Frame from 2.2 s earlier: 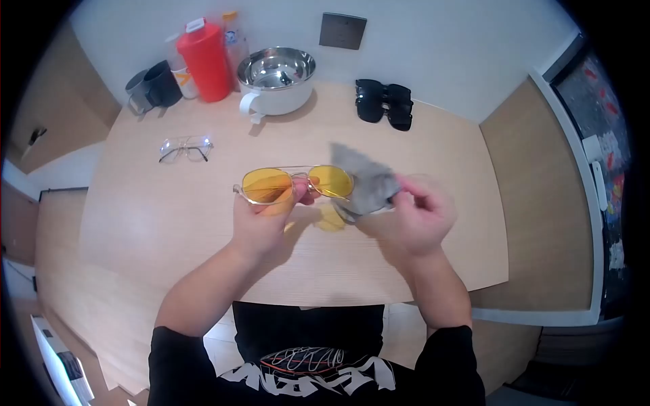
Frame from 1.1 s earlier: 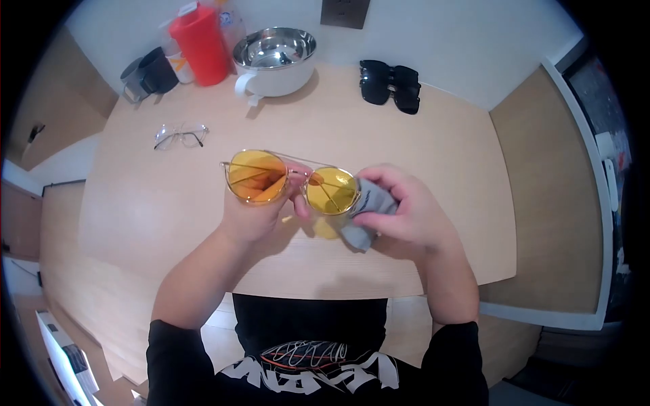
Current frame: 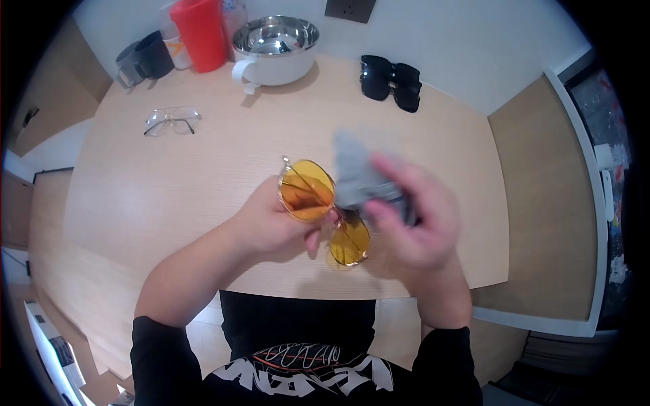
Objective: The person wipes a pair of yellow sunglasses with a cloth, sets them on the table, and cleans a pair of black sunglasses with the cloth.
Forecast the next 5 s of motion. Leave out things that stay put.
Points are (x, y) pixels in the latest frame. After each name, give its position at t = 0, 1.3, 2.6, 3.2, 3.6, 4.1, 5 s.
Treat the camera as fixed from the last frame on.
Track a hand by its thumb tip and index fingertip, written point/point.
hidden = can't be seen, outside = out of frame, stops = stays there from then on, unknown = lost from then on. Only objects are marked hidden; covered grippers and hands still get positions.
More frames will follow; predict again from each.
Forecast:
yellow aviator sunglasses: (328, 212) (342, 241) (319, 234) (322, 219) (320, 207) (323, 218) (327, 212)
grey cleaning cloth: (366, 181) (355, 194) (356, 227) (368, 208) (341, 200) (340, 214) (355, 215)
left hand: (334, 213)/(334, 211) (330, 246)/(336, 252) (324, 244)/(331, 229) (331, 224)/(333, 217) (326, 211)/(325, 209) (325, 218)/(330, 214) (332, 217)/(333, 216)
right hand: (374, 202)/(373, 165) (356, 196)/(352, 179) (342, 229)/(342, 215) (361, 210)/(360, 191) (352, 221)/(346, 208) (351, 227)/(346, 217) (366, 218)/(361, 207)

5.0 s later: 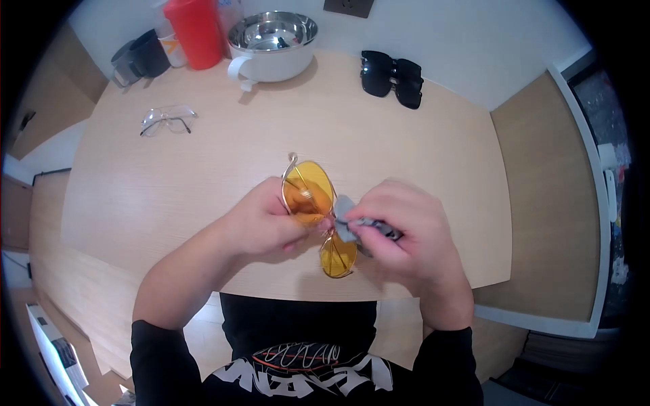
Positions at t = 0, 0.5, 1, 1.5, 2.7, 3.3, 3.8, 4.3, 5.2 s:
yellow aviator sunglasses: (324, 219) (308, 206) (304, 184) (308, 184) (330, 183) (357, 185) (340, 222) (327, 205) (331, 229)
grey cleaning cloth: (352, 223) (373, 246) (387, 224) (388, 219) (407, 191) (432, 180) (418, 215) (392, 194) (389, 237)
left hand: (330, 224)/(331, 223) (314, 202)/(316, 198) (302, 186)/(304, 183) (294, 186)/(299, 188) (258, 176)/(281, 166) (275, 310)/(301, 245) (321, 216)/(318, 216) (317, 204)/(317, 212) (323, 222)/(317, 234)
right hand: (364, 226)/(359, 215) (362, 249)/(359, 241) (383, 208)/(384, 195) (384, 188)/(394, 174) (386, 178)/(391, 174) (416, 160)/(417, 159) (392, 198)/(402, 196) (376, 184)/(391, 167) (377, 215)/(375, 200)

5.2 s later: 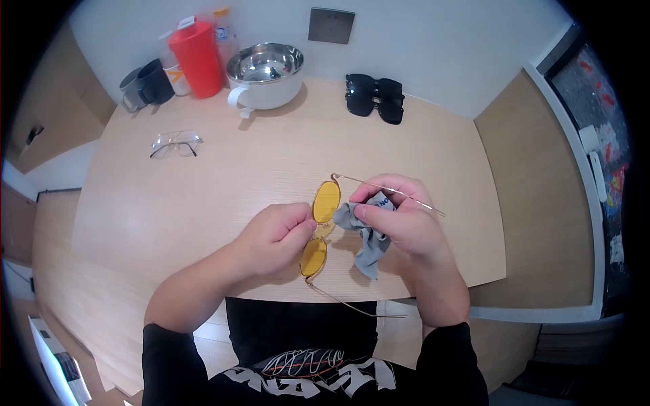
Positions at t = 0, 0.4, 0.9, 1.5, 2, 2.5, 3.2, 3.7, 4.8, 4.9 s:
yellow aviator sunglasses: (321, 230) (326, 244) (321, 251) (312, 245) (311, 237) (318, 235) (323, 238) (326, 233) (313, 234) (309, 231)
grey cleaning cloth: (370, 231) (364, 216) (378, 219) (372, 217) (355, 237) (356, 215) (353, 222) (358, 214) stops
left hand: (314, 224)/(309, 236) (320, 236)/(312, 245) (314, 241)/(308, 253) (306, 232)/(299, 246) (305, 224)/(300, 236) (309, 223)/(303, 236) (321, 231)/(322, 238) (319, 241)/(311, 246) (298, 218)/(294, 234) (294, 213)/(288, 230)
right hand: (357, 213)/(355, 201) (357, 208)/(361, 193) (371, 216)/(364, 204) (359, 208)/(358, 193) (328, 228)/(341, 204) (332, 199)/(355, 180) (330, 198)/(356, 180) (339, 188)/(362, 175) (332, 208)/(355, 179) (329, 208)/(353, 181)

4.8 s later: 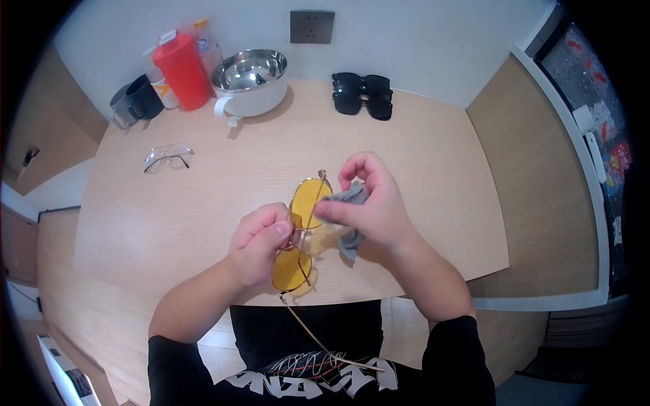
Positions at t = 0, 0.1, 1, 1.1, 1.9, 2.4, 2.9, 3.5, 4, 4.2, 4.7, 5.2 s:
yellow aviator sunglasses: (302, 238) (297, 235) (310, 242) (312, 243) (314, 241) (320, 229) (320, 226) (321, 228) (319, 229) (318, 229) (321, 236) (318, 236)
grey cleaning cloth: (350, 213) (347, 215) (340, 229) (342, 220) (345, 216) (348, 219) (346, 207) (350, 202) (345, 207) (348, 198) (352, 203) (351, 205)
left hand: (285, 222)/(283, 239) (281, 218)/(277, 235) (298, 230)/(293, 245) (299, 231)/(294, 246) (303, 228)/(299, 244) (308, 226)/(307, 238) (308, 222)/(304, 229) (311, 225)/(305, 230) (309, 226)/(304, 231) (311, 227)/(306, 230) (312, 231)/(309, 239) (307, 235)/(304, 238)
right hand: (319, 210)/(342, 179) (316, 211)/(340, 182) (307, 216)/(323, 204) (316, 198)/(332, 188) (322, 197)/(338, 188) (318, 213)/(334, 203) (321, 210)/(351, 191) (323, 209)/(356, 200) (321, 207)/(357, 204) (322, 205)/(357, 198) (320, 215)/(358, 204) (322, 209)/(357, 204)

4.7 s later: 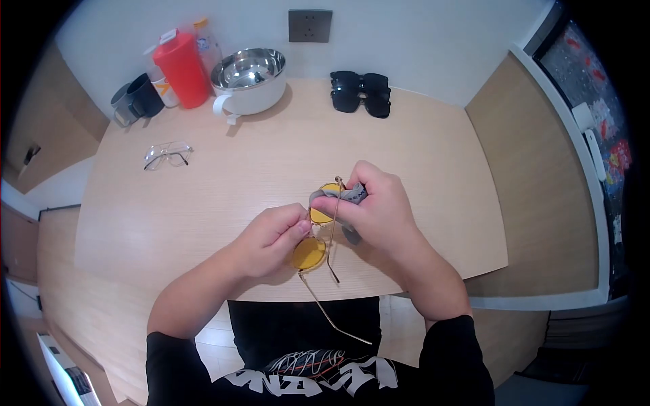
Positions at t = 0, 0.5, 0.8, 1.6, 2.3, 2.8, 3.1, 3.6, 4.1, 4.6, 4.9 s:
yellow aviator sunglasses: (317, 230) (314, 231) (314, 227) (315, 231) (304, 226) (300, 222) (302, 224) (303, 227) stops
left hand: (308, 225)/(306, 234) (303, 229)/(300, 233) (302, 225)/(301, 233) (299, 229)/(297, 233) (288, 218)/(287, 229) (286, 213)/(287, 224) (287, 214)/(288, 226) (288, 217)/(290, 225) (288, 220)/(290, 228) (296, 224)/(294, 230) (296, 227)/(294, 231)
right hand: (316, 210)/(354, 199) (318, 203)/(353, 198) (316, 219)/(350, 196) (321, 214)/(351, 200) (333, 204)/(343, 194) (332, 203)/(341, 191) (333, 203)/(342, 191) (328, 211)/(344, 193) (328, 205)/(347, 200) (318, 207)/(351, 201) (314, 215)/(348, 201)

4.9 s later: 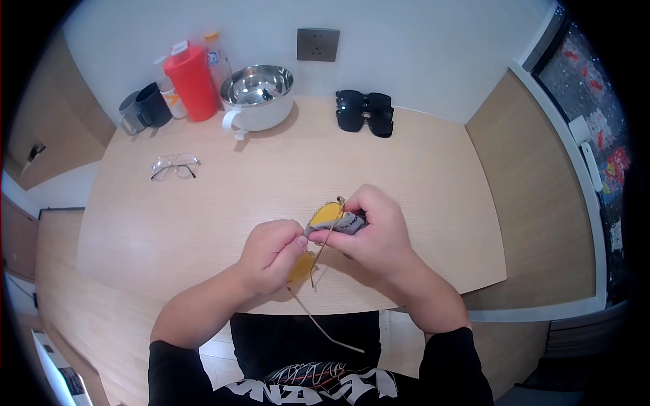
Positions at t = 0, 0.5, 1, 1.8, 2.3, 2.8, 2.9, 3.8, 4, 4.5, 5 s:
yellow aviator sunglasses: (313, 246) (310, 242) (310, 247) (307, 247) (290, 236) (294, 242) (296, 243) (291, 236) (286, 233) (285, 226) (295, 224)
grey cleaning cloth: (346, 223) (355, 217) (346, 219) (347, 226) (331, 249) (317, 253) (316, 251) (329, 243) (338, 252) (312, 249) (314, 253)
left hand: (303, 243)/(301, 247) (296, 232)/(298, 243) (301, 237)/(299, 246) (292, 238)/(294, 248) (275, 225)/(276, 242) (279, 229)/(280, 244) (282, 228)/(284, 242) (274, 223)/(276, 239) (268, 218)/(269, 237) (268, 218)/(271, 231) (282, 218)/(288, 229)
right hand: (321, 232)/(353, 219) (331, 229)/(353, 213) (324, 220)/(353, 220) (324, 229)/(344, 215) (321, 246)/(332, 233) (298, 247)/(307, 229) (297, 247)/(301, 224) (309, 238)/(320, 237) (324, 251)/(333, 244) (290, 254)/(308, 249) (282, 257)/(304, 241)

